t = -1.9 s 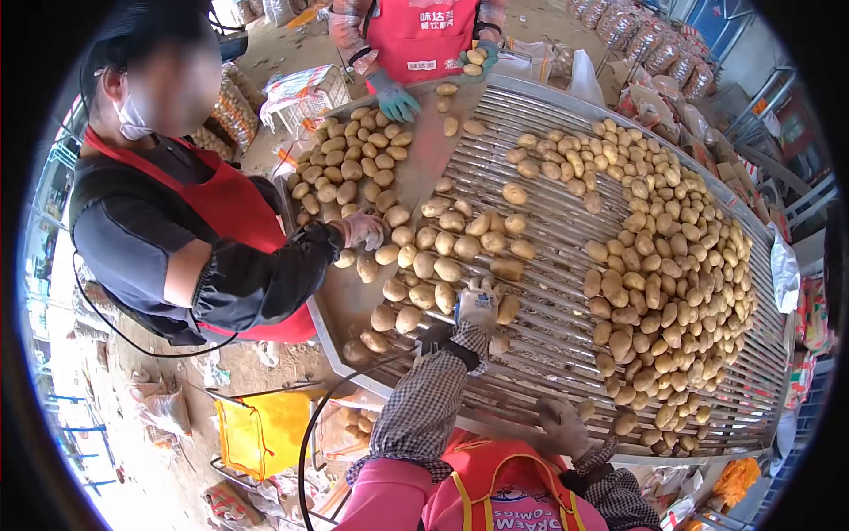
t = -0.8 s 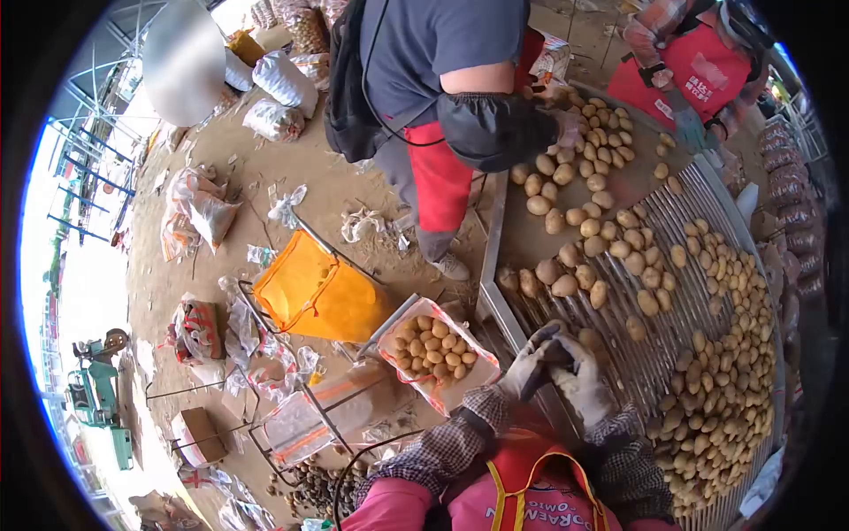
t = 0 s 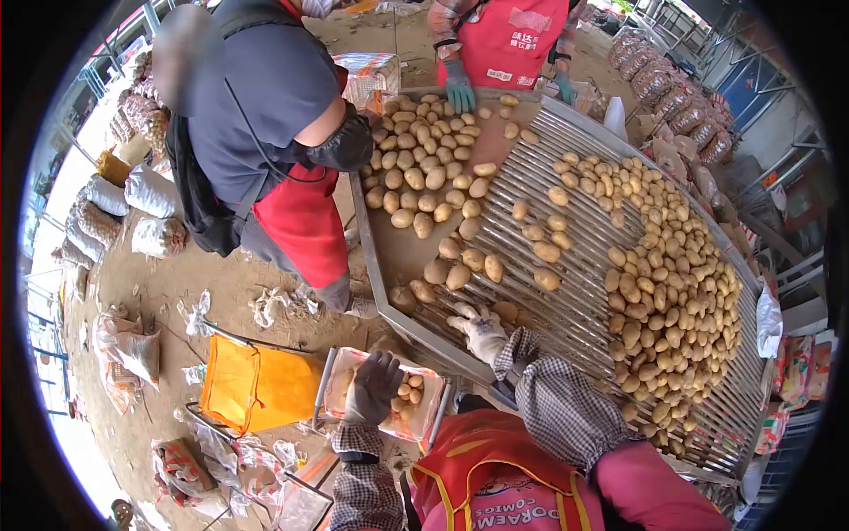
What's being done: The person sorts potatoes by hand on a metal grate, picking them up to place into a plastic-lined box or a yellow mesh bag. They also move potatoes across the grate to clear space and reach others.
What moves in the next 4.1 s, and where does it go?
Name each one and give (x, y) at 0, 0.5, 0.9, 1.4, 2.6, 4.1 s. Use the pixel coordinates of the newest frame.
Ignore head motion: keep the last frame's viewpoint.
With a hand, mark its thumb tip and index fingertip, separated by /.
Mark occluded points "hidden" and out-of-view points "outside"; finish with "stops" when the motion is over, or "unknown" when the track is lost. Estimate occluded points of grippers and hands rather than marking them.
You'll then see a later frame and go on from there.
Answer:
left hand: (357, 371)/(373, 354) (285, 379)/(294, 368) (340, 352)/(331, 337) (506, 350)/(503, 314) (591, 200)/(598, 184) (579, 283)/(585, 274)
right hand: (465, 330)/(455, 311) (422, 417)/(408, 397) (530, 376)/(549, 346) (541, 336)/(558, 302) (624, 202)/(626, 194) (607, 312)/(620, 292)

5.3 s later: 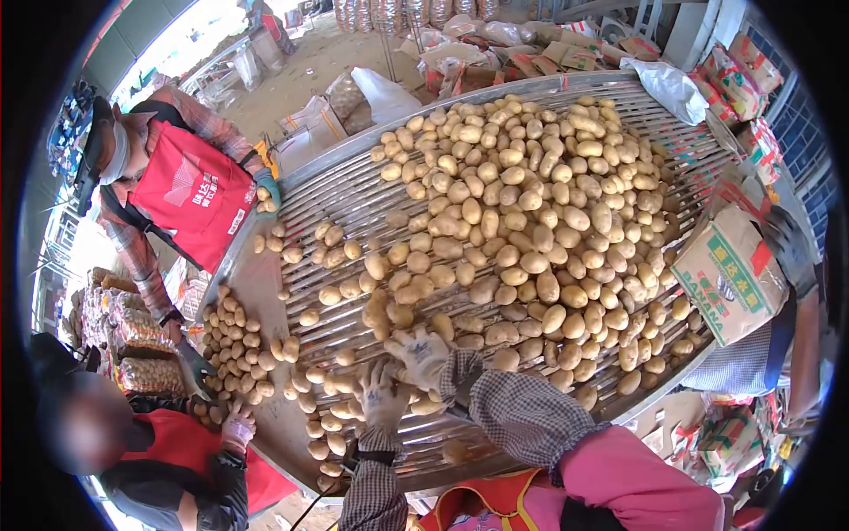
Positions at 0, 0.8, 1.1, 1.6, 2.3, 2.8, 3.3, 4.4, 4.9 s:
large oval yellow potato: hidden (462, 424) (425, 458) (393, 444) (392, 389) (398, 388) (376, 388) (395, 398) (401, 366)
small tan potato: hidden hidden hidden hidden hidden hidden (363, 367) (386, 370) (384, 345)
left hand: (406, 382)/(392, 362) (432, 463)/(423, 449) (417, 463)/(411, 452) (402, 431)/(399, 419) (374, 379)/(385, 366) (394, 366)/(406, 346) (374, 364)/(377, 358) (371, 363)/(388, 359) (369, 335)/(392, 326)
right hand: (398, 373)/(388, 337) (481, 448)/(467, 412) (444, 453)/(427, 432) (404, 392)/(394, 366) (395, 356)/(389, 338) (410, 327)/(403, 311) (369, 272)/(366, 262) (434, 297)/(425, 273) (435, 279)/(428, 257)

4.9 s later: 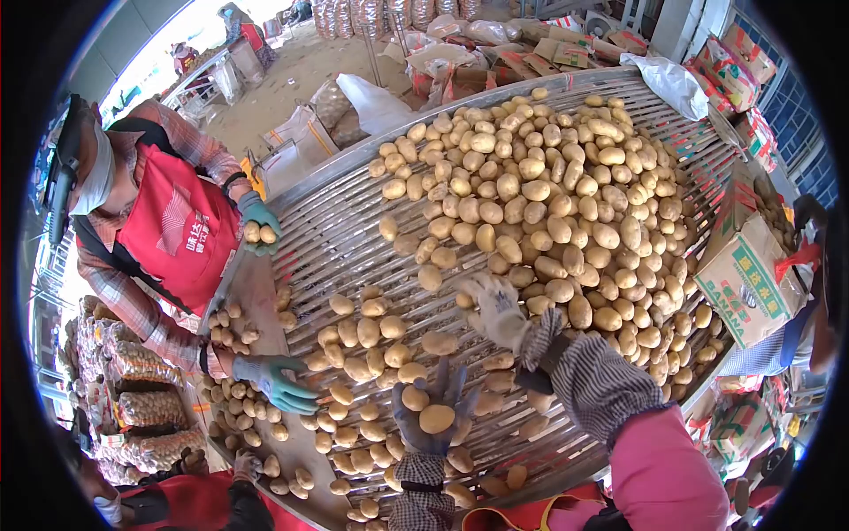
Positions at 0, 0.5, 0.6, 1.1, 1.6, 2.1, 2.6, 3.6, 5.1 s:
large oval yellow potato: (436, 418) (428, 421) (424, 422) (414, 427) (416, 435) (419, 463) outside hidden hidden
small tan potato: (415, 397) (407, 400) (405, 401) (391, 408) (389, 415) (393, 443) outside hidden hidden
round tan potato: hidden (432, 395) (430, 395) (414, 403) (416, 406) (420, 435) outside hidden hidden
round tan potato: hidden hidden hidden (408, 377) (395, 389) (403, 418) outside hidden hidden
round tan potato: hidden hidden hidden hidden (423, 379) (430, 408) outside hidden hidden
left hand: (395, 386)/(423, 377) (411, 393)/(423, 372) (387, 391)/(413, 371) (385, 397)/(407, 374) (390, 396)/(409, 372) (397, 430)/(407, 401) outside outside (362, 485)/(343, 472)
right hand: (463, 315)/(453, 290) (421, 316)/(412, 295) (424, 348)/(411, 324) (417, 297)/(412, 269) (441, 313)/(429, 292) (441, 343)/(423, 326) (457, 497)/(450, 497) outside (348, 468)/(325, 455)

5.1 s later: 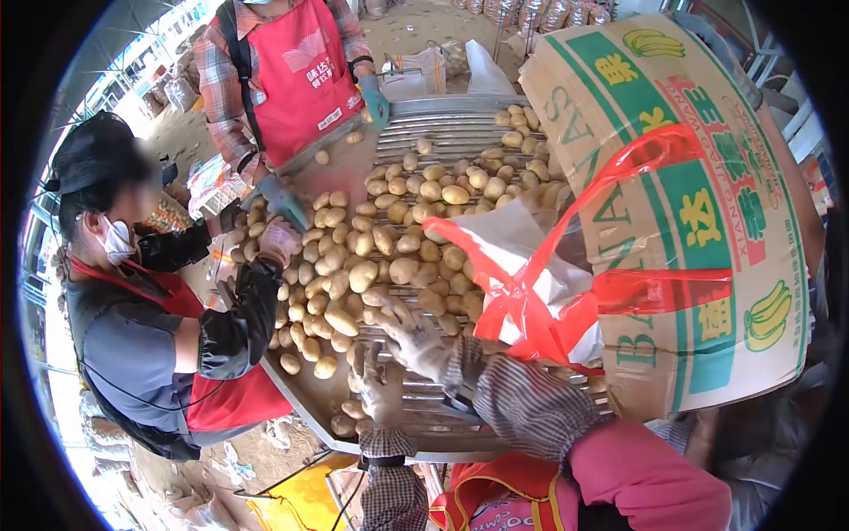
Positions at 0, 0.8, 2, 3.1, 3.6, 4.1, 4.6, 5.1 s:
greenish yellow potato: hidden hidden hidden hidden hidden (471, 420) (422, 461) outside
left hand: (389, 366)/(376, 345) (416, 415)/(413, 406) (417, 413)/(411, 404) (415, 416)/(410, 406) (411, 410)/(409, 398) (460, 395)/(476, 393) (420, 449)/(413, 420) outside/(282, 525)
right hand: (388, 339)/(378, 313) (514, 424)/(511, 402) (566, 279)/(573, 235) (610, 288)/(614, 269) (434, 345)/(426, 315) (528, 313)/(511, 296) (420, 448)/(410, 434) (454, 451)/(440, 442)

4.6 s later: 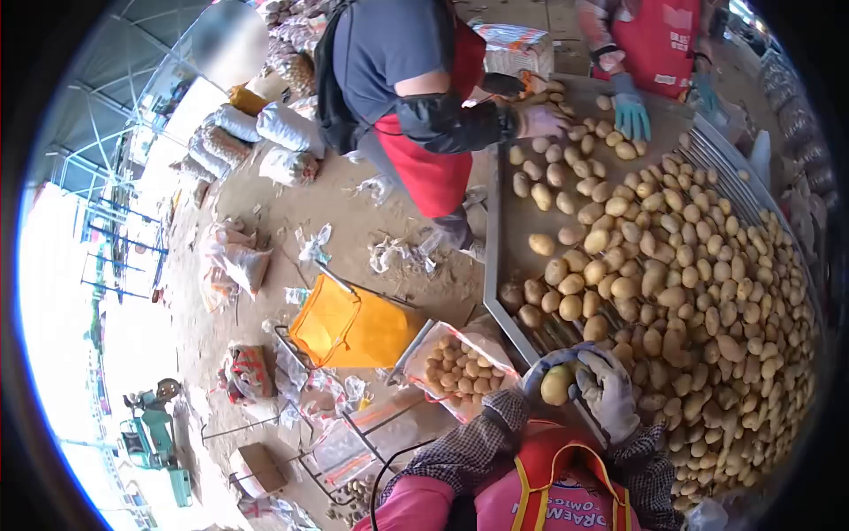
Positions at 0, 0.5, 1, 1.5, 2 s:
greenish yellow potato: (557, 385) (345, 352) hidden hidden hidden
left hand: (571, 374)/(586, 348) (326, 337)/(341, 323) (541, 325)/(546, 313) (632, 324)/(640, 310) (640, 415)/(660, 386)
right hand: (583, 373)/(586, 356) (574, 401)/(574, 384) (596, 410)/(599, 393) (682, 362)/(692, 346) (670, 366)/(677, 357)

